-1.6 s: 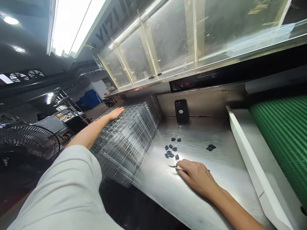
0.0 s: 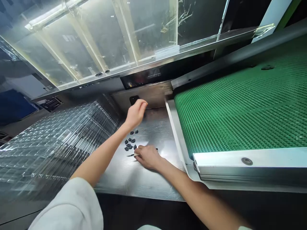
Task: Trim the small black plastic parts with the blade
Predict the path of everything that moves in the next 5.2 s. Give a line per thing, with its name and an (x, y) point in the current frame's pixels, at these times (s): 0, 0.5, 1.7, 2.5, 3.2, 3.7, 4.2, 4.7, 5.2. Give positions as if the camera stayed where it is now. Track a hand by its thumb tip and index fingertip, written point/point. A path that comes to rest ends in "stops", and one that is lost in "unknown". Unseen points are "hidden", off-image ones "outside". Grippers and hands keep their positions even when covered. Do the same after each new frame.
small trimming knife with pale handle: (135, 155) (149, 135) (153, 132) (149, 134) (153, 134) (153, 134) (153, 132) (151, 133) (148, 135)
bunch of small black plastic parts: (149, 132) (143, 133) (149, 136) (147, 134) (149, 134) (149, 133) (147, 135) (144, 131) (143, 131)
left hand: (146, 104)/(148, 106) (141, 125)/(143, 127) (144, 131)/(147, 133) (142, 130)/(145, 130) (144, 133)/(149, 130) (142, 131)/(150, 130) (142, 132)/(149, 130) (140, 130)/(145, 129) (138, 129)/(143, 128)
right hand: (136, 156)/(138, 156) (145, 134)/(144, 131) (147, 132)/(149, 135) (143, 134)/(146, 132) (145, 131)/(149, 133) (145, 132)/(149, 135) (146, 132)/(149, 136) (146, 132)/(147, 133) (144, 133)/(146, 138)

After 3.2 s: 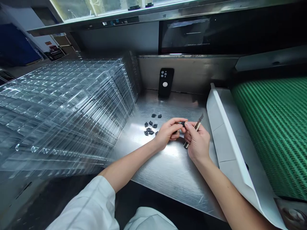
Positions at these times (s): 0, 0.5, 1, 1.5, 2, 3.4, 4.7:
small trimming knife with pale handle: (195, 129) (195, 129) (195, 127) (193, 127) (186, 127) (186, 128) (179, 131)
bunch of small black plastic parts: (182, 125) (183, 123) (181, 125) (178, 120) (176, 119) (177, 121) (170, 126)
left hand: (184, 125)/(187, 121) (185, 122)/(189, 122) (184, 123)/(188, 122) (181, 120)/(183, 118) (178, 118)/(181, 116) (180, 119)/(182, 119) (170, 119)/(172, 120)
right hand: (186, 123)/(186, 124) (185, 123)/(185, 127) (185, 124)/(185, 129) (185, 123)/(183, 125) (181, 124)/(179, 130) (182, 124)/(181, 131) (175, 130)/(173, 126)

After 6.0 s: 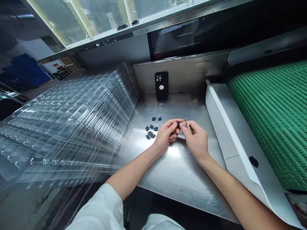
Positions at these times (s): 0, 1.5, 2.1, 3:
bunch of small black plastic parts: (178, 126) (173, 121) stops
left hand: (180, 123)/(183, 121) (175, 119)/(177, 117) stops

